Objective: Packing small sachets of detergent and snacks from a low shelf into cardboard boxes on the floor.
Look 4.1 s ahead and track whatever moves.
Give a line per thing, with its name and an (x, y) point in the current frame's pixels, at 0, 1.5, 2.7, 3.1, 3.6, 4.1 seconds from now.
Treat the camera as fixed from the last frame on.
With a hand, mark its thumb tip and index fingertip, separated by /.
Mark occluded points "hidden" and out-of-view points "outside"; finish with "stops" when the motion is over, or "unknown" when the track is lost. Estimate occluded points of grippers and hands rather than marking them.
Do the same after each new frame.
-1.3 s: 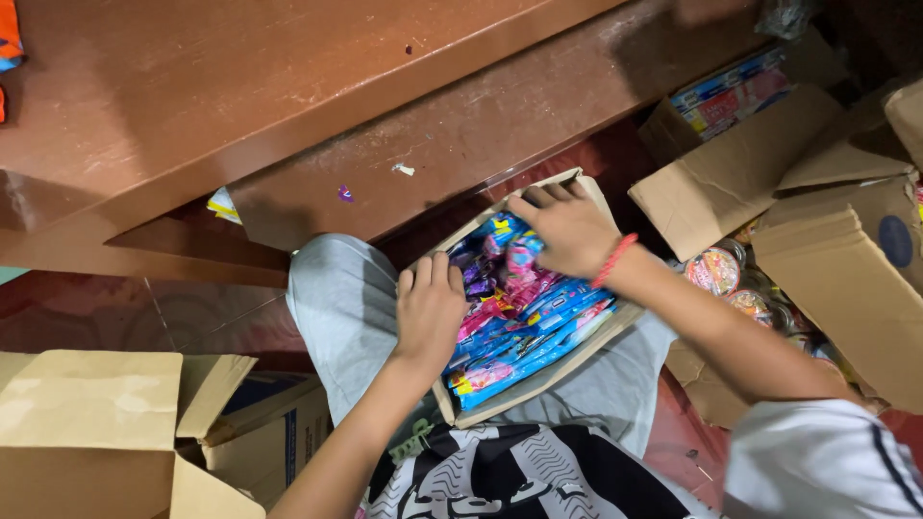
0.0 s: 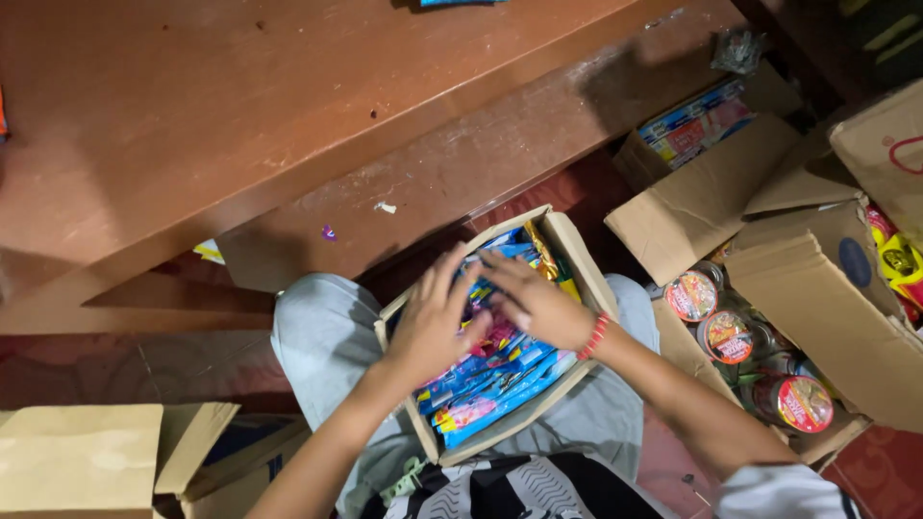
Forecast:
small cardboard box of sachets: (498, 339) (488, 329) (387, 377) stops
bundle of blue and pink sachets: (459, 3) (459, 3) (542, 233) (460, 248) (469, 217) (483, 285)
left hand: (490, 325)/(475, 264) (457, 280)/(454, 261) (478, 280)/(460, 226) (477, 266)/(463, 254) (480, 276)/(464, 264) (494, 303)/(494, 296)
right hand: (497, 307)/(478, 269) (543, 103)/(543, 84) (603, 207)/(555, 196) (489, 263)/(483, 208) (495, 230)/(488, 185) (500, 289)/(484, 240)

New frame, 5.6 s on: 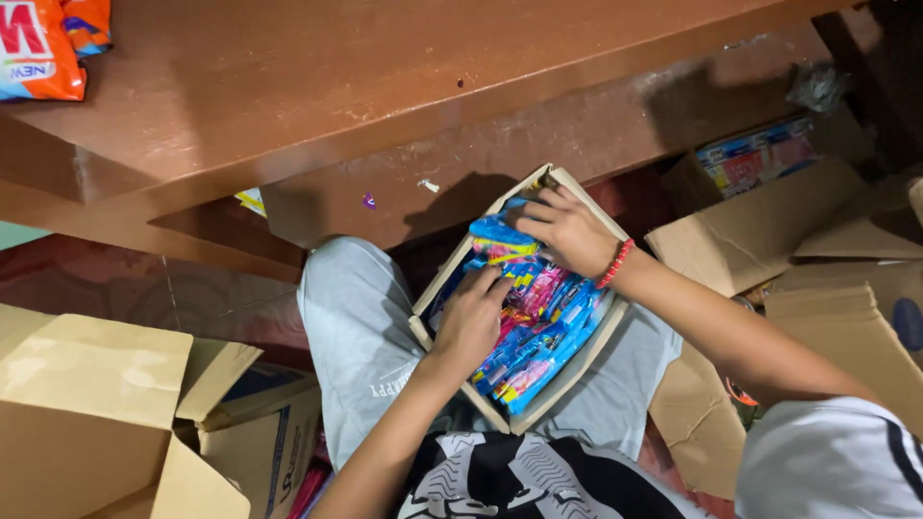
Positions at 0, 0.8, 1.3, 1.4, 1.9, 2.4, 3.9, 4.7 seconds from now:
left hand: (493, 308)/(509, 282) (498, 289)/(489, 283) (491, 235)/(500, 219) (496, 228)/(511, 214) (513, 236)/(530, 228) (503, 246)/(540, 226) (496, 255)/(511, 230) (504, 332)/(479, 311)
right hand: (543, 250)/(514, 226) (517, 259)/(478, 243) (535, 233)/(531, 223) (532, 250)/(528, 240) (534, 287)/(504, 250) (538, 281)/(514, 252) (537, 283)/(524, 238) (524, 304)/(506, 256)

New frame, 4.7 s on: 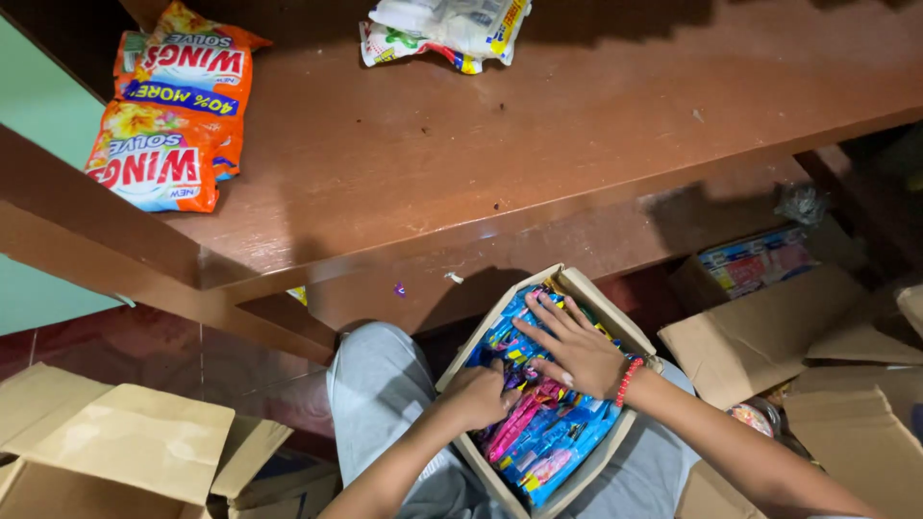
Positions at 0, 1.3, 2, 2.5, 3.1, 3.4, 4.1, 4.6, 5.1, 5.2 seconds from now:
white Ariel detergent packs: (444, 32) (478, 60) (600, 303) (532, 361) (541, 390) (537, 388) (542, 396) stops
orange Wings detergent packs: (173, 108) (173, 108) (173, 108) (173, 108) (173, 108) (173, 108) (173, 108) (173, 108) (197, 148) (223, 153)
left hand: (517, 395)/(494, 373) (437, 199)/(442, 182) (561, 272)/(540, 226) (506, 291)/(501, 278) (504, 344)/(504, 318) (507, 366)/(502, 326) (337, 262)/(350, 245) (85, 185)/(106, 165) (126, 186)/(147, 174) outside
right hand: (533, 365)/(517, 320) (487, 96)/(485, 40) (609, 278)/(585, 219) (599, 371)/(601, 338) (590, 421)/(575, 372) (582, 447)/(559, 383) (519, 305)/(480, 275) (315, 97)/(293, 104) (276, 163)/(286, 83) (319, 161)/(308, 90)

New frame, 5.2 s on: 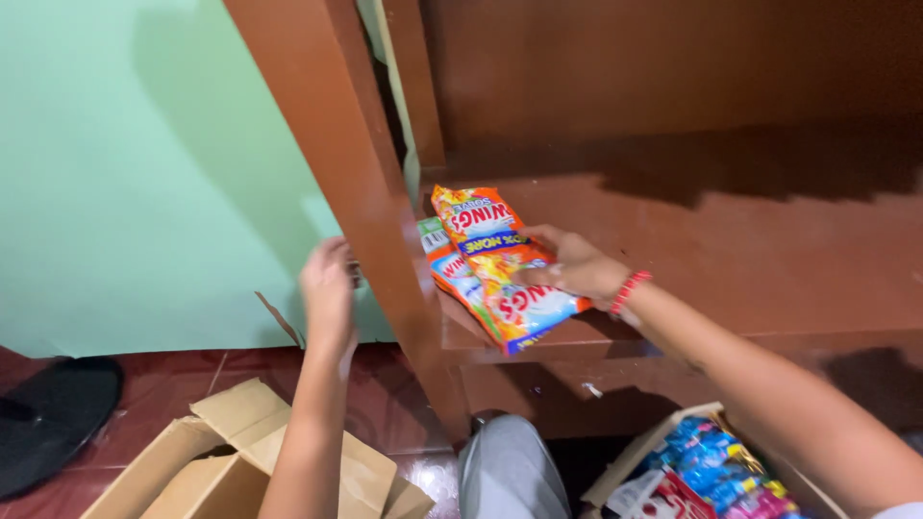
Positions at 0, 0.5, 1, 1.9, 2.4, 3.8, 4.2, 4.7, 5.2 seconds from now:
orange Wings detergent packs: (493, 264) (635, 466) outside outside (743, 499) outside (831, 462) outside (907, 493)
left hand: (343, 248)/(357, 239) (575, 447)/(591, 431) outside (677, 508)/(649, 447) (655, 478)/(658, 447) (810, 434)/(814, 399) (755, 394)/(737, 362) (755, 475)/(786, 472) (764, 487)/(761, 488)
right hand: (517, 281)/(520, 237) outside/(639, 438) outside/(806, 485) (733, 504)/(748, 466) (756, 490)/(761, 479) outside outside outside (909, 497)/outside

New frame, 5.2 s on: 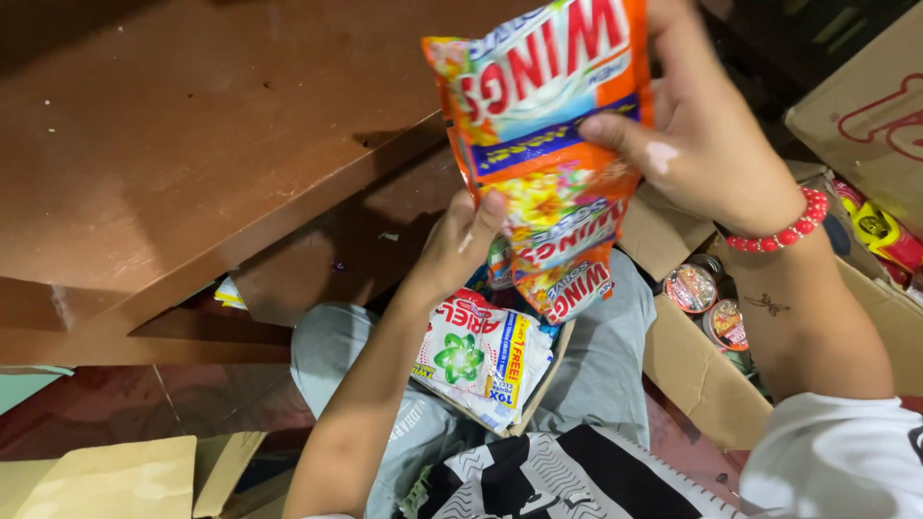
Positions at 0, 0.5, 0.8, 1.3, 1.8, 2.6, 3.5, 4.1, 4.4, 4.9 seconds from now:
small cardboard box of sachets: (490, 339) (490, 339) (490, 339) (490, 339) (490, 339) (490, 339) (490, 339) (490, 339) (572, 299) (590, 282)
orange Wings detergent packs: (548, 144) (583, 161) (561, 130) (531, 125) (586, 185) (550, 182) (493, 247) (521, 243) stops
left hand: (497, 201)/(514, 197) (456, 192)/(486, 69) (568, 137)/(548, 94) (508, 85)/(485, 63) (487, 188)/(538, 174) (498, 231)/(485, 171) (492, 275)/(463, 227) (442, 284)/(420, 242) (461, 379)/(454, 358) (483, 357)/(516, 349)
right hand: (580, 139)/(608, 20) (735, 38)/(731, 10) outside (570, 168)/(573, 103) (621, 119)/(632, 118) (603, 136)/(534, 163) (495, 249)/(470, 214) (536, 218)/(525, 184) (591, 228)/(591, 219) (631, 234)/(614, 207)

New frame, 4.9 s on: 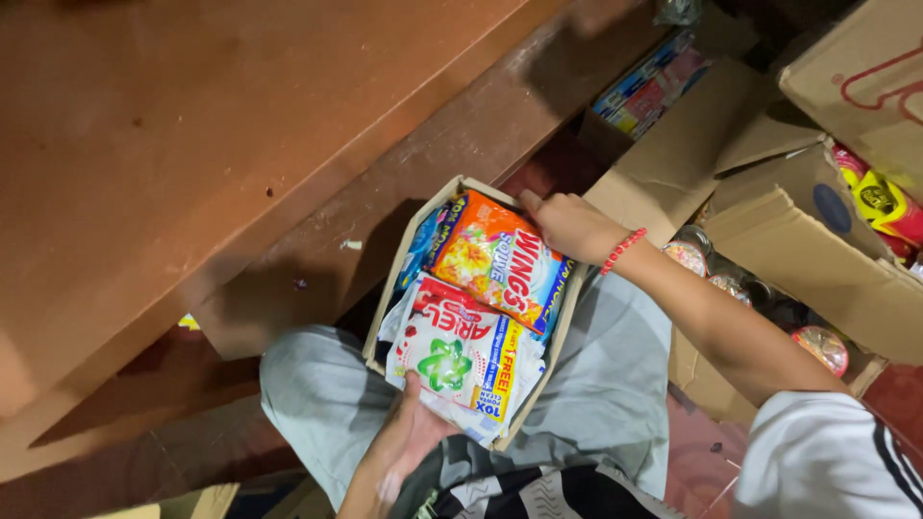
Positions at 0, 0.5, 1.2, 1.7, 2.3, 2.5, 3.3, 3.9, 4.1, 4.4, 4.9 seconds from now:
small cardboard box of sachets: (473, 310) (524, 223) (391, 268) stops
empty cardboard box with open flaps: (127, 513) (127, 513) (127, 513) (127, 513) (127, 513) (127, 513) (127, 513) (127, 513) (127, 513) (127, 513) (84, 351)
left hand: (407, 376)/(447, 357) (458, 248)/(491, 248) (435, 340)/(437, 332) (406, 357)/(415, 343) (368, 384)/(378, 361) (345, 358)/(355, 338) (379, 443)/(381, 425) (376, 407)/(381, 393) (352, 394)/(353, 382) (310, 389)/(297, 372) (244, 381)/(202, 359)
right hand: (546, 230)/(528, 203) (600, 170)/(601, 156) (546, 266)/(544, 251) (537, 339)/(527, 321) (530, 332)/(519, 313) (513, 315)/(502, 301) (484, 306)/(473, 299) (430, 330)/(431, 326) (356, 333)/(369, 322) (323, 311)/(347, 305) (217, 337)/(219, 337)

